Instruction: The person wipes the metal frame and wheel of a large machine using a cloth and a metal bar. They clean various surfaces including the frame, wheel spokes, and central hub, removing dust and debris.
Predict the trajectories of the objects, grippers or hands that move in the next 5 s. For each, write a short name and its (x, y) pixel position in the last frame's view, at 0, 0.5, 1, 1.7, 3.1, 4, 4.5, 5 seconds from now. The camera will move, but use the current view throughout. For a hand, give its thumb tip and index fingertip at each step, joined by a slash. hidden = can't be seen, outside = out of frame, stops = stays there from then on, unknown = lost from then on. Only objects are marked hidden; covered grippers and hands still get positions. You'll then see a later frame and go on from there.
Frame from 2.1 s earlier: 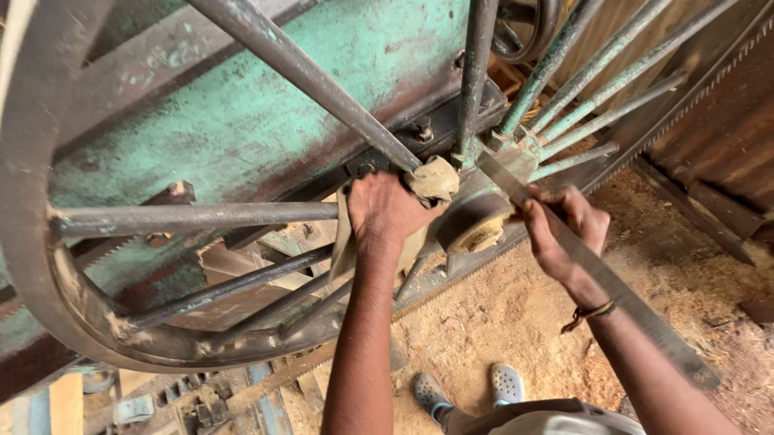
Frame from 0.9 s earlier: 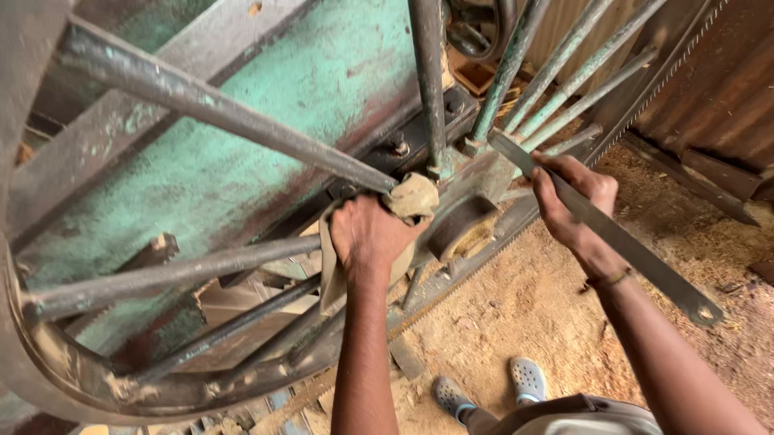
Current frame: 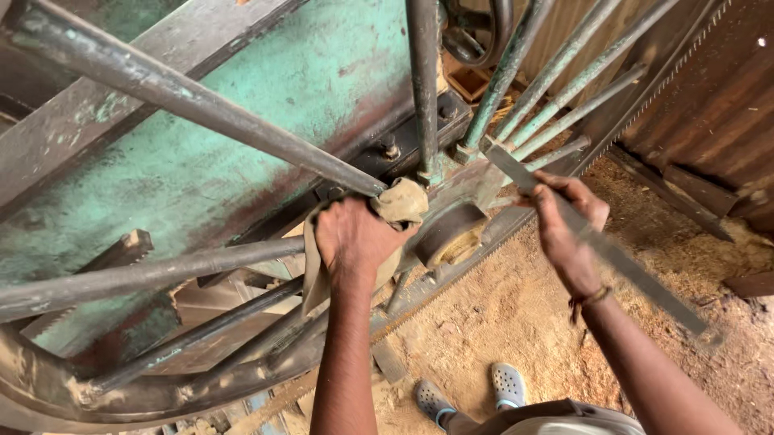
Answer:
long flat metal bar: (595, 239) (600, 244) (597, 231) (580, 233) (645, 209) (633, 212) (602, 218) (606, 249)
right hand: (536, 182)/(533, 176) (534, 185)/(532, 178) (538, 184)/(539, 175) (530, 178)/(531, 167) (562, 161)/(560, 158) (551, 162)/(547, 158) (534, 161)/(535, 157) (554, 195)/(554, 191)

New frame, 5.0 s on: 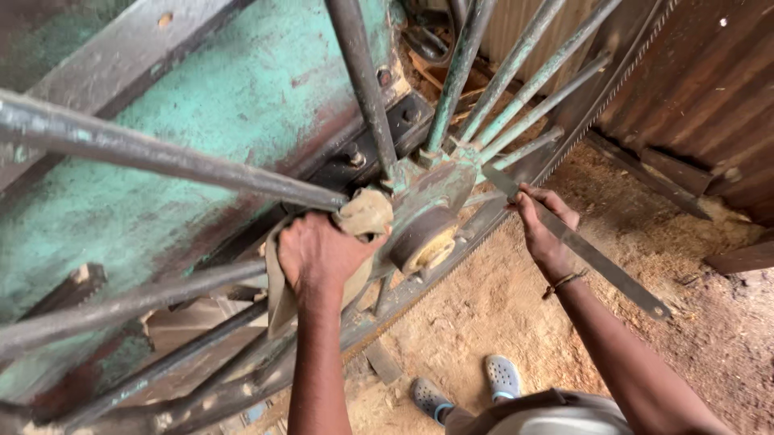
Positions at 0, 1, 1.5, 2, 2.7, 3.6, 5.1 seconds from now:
khaki cloth rag: (364, 214) (393, 245) (442, 166) (438, 169) (438, 165) (354, 344) (311, 313)
long flat metal bar: (574, 242) (587, 209) (584, 202) (601, 205) (587, 201) (560, 290) (527, 321)
left hand: (387, 236)/(336, 241) (412, 235)/(384, 219) (437, 205)/(461, 171) (445, 198)/(452, 174) (442, 193)/(452, 170) (363, 348)/(332, 332) (316, 328)/(280, 308)
right hand: (522, 192)/(521, 187) (521, 175)/(518, 172) (518, 172)/(516, 169) (526, 170)/(525, 168) (513, 173)/(511, 169) (493, 243)/(494, 230) (470, 251)/(474, 240)

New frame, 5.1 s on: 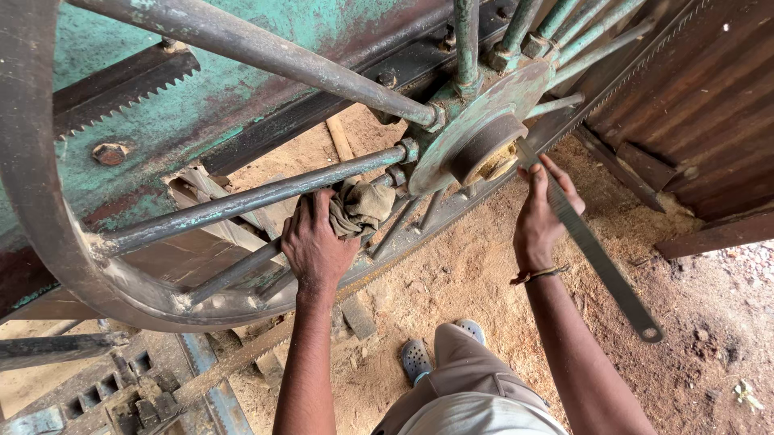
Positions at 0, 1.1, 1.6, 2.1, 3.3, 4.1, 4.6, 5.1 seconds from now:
khaki cloth rag: (360, 207) (363, 209) (361, 211) (366, 214) (359, 214) (364, 212) (385, 202) (437, 201)
long flat metal bar: (584, 238) (524, 279) (551, 244) (561, 262) (544, 263) (549, 267) (566, 256) (573, 232)
left hand: (360, 225)/(330, 193) (367, 228)/(331, 196) (363, 231)/(332, 198) (364, 234)/(336, 200) (360, 230)/(334, 199) (359, 232)/(334, 198) (395, 220)/(362, 190) (445, 218)/(419, 180)
right hand: (537, 165)/(540, 157) (504, 197)/(505, 188) (504, 190)/(502, 183) (531, 192)/(529, 182) (491, 203)/(494, 199) (491, 208)/(498, 210) (500, 207)/(504, 198) (515, 186)/(509, 184)

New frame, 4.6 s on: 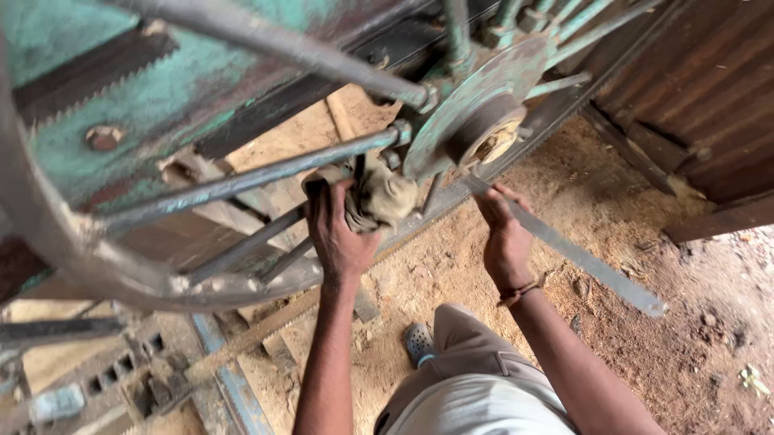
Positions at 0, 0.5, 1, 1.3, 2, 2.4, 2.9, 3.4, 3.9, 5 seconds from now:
khaki cloth rag: (379, 195) (431, 193) (450, 168) (450, 165) (442, 161) (443, 161) (432, 160) (435, 160) stops
long flat metal bar: (564, 245) (572, 221) (613, 210) (633, 199) (624, 202) (615, 209) (585, 223) (559, 238) (578, 228) (573, 233)
left hand: (389, 212)/(355, 184) (440, 209)/(412, 172) (445, 190)/(432, 143) (444, 186)/(432, 139) (430, 185)/(422, 138) (436, 189)/(424, 136) (429, 186)/(410, 138) (430, 193)/(415, 139) (425, 191)/(416, 144) (432, 194)/(419, 144)
right hand: (496, 197)/(500, 188) (512, 176)/(507, 174) (536, 167)/(531, 162) (553, 144)/(550, 138) (549, 132)/(545, 128) (545, 145)/(545, 144) (514, 149)/(513, 146) (501, 162)/(500, 160) (523, 154)/(522, 150) (518, 161)/(509, 156)

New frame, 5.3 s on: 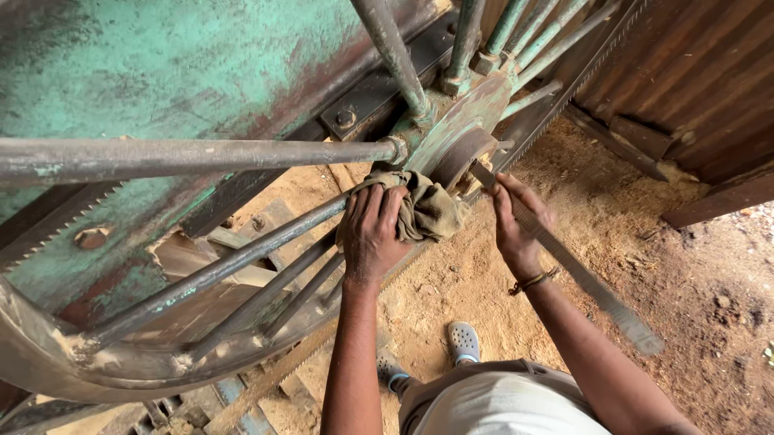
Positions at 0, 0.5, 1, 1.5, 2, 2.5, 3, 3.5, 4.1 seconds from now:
khaki cloth rag: (424, 205) (423, 209) (420, 209) (419, 210) (421, 208) (421, 209) (420, 213) (419, 217) (435, 250)
long flat metal bar: (564, 256) (553, 264) (544, 266) (539, 270) (524, 274) (521, 277) (537, 267) (592, 215) (575, 187)
left hand: (427, 234)/(401, 193) (422, 238)/(402, 192) (424, 237)/(401, 193) (421, 239)/(398, 195) (427, 237)/(400, 194) (419, 232)/(401, 196) (419, 246)/(402, 202) (425, 248)/(402, 210) (415, 238)/(424, 226)
right hand: (497, 188)/(496, 184) (495, 194)/(491, 192) (483, 196)/(480, 194) (478, 200)/(475, 198) (468, 205)/(471, 203) (465, 208)/(467, 206) (473, 204)/(470, 198) (519, 189)/(516, 188) (527, 163)/(529, 165)

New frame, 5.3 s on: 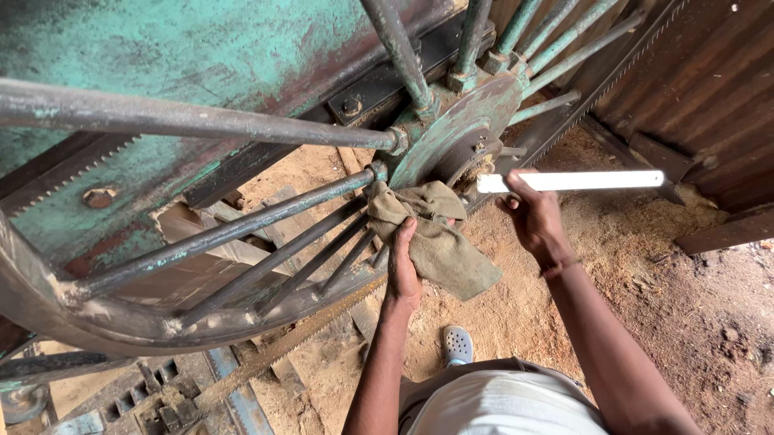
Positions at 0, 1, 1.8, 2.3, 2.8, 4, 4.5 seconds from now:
khaki cloth rag: (432, 236) (391, 183) stops
long flat metal bar: (571, 181) (549, 234) (543, 213) (564, 193) (594, 177) (630, 155) (623, 174)
left hand: (405, 224)/(416, 211) (397, 208)/(363, 165) (397, 203)/(370, 166) (398, 201)/(372, 165) (395, 204)/(369, 168) stops
right hand: (513, 178)/(512, 172) (500, 199)/(504, 187) (507, 184)/(509, 174) (518, 170)/(515, 163) (525, 163)/(525, 161) (512, 156)/(506, 156) (506, 164)/(502, 170)

